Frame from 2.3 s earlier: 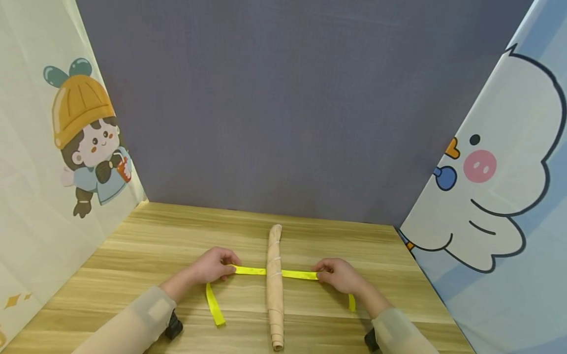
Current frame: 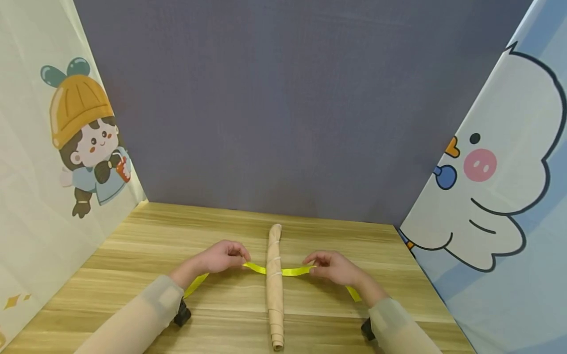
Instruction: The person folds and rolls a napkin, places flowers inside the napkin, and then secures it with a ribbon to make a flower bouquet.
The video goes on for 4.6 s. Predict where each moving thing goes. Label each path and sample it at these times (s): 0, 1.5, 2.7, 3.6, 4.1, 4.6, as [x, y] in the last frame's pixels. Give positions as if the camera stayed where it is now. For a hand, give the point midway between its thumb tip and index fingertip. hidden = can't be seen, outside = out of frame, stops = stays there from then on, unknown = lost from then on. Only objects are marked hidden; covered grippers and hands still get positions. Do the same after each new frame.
left hand: [248, 264] [261, 263] [260, 255] [266, 250] [268, 248] [273, 248]
right hand: [310, 271] [299, 266] [299, 261] [296, 257] [294, 253] [291, 247]

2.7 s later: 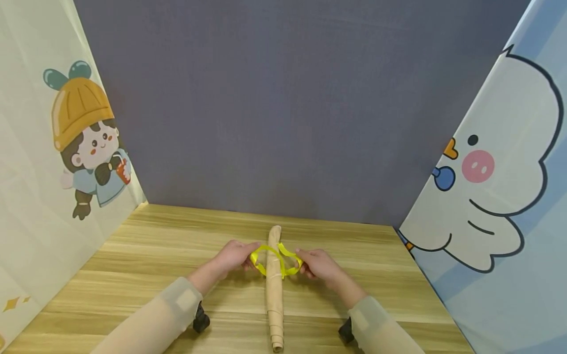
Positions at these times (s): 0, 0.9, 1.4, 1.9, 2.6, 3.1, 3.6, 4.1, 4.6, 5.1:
yellow satin ribbon: [264, 271] [266, 266] [265, 263] [266, 263] [279, 257] stops
left hand: [260, 256] [266, 251] [267, 249] [272, 250] [277, 252] [281, 258] stops
right hand: [298, 262] [296, 258] [294, 254] [290, 248] [281, 244] [278, 243] [275, 243] [286, 247] [298, 246] [298, 244]

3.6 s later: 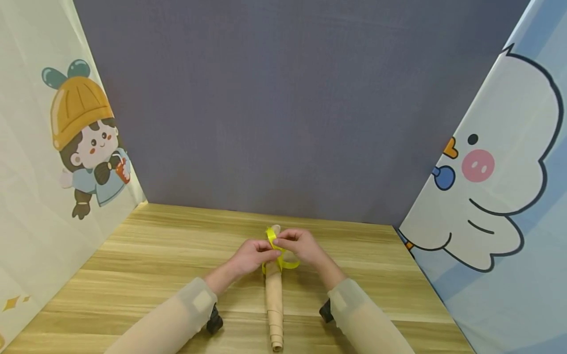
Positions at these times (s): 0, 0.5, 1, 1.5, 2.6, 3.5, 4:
right hand: [275, 242] [286, 247] [297, 246] [298, 244] [282, 266] [279, 256] [280, 257]

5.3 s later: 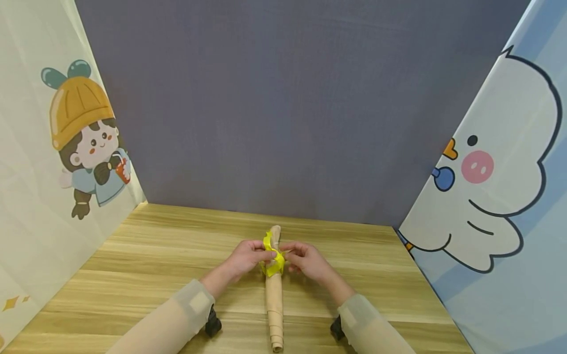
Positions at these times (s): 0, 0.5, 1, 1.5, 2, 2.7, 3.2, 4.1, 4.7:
left hand: [278, 257] [274, 249] [267, 248] [257, 257] [250, 258] [245, 263] [242, 264] [241, 263] [264, 265]
right hand: [284, 254] [286, 258] [292, 261] [301, 268] [306, 270] [315, 274] [319, 274] [316, 270] [287, 267]

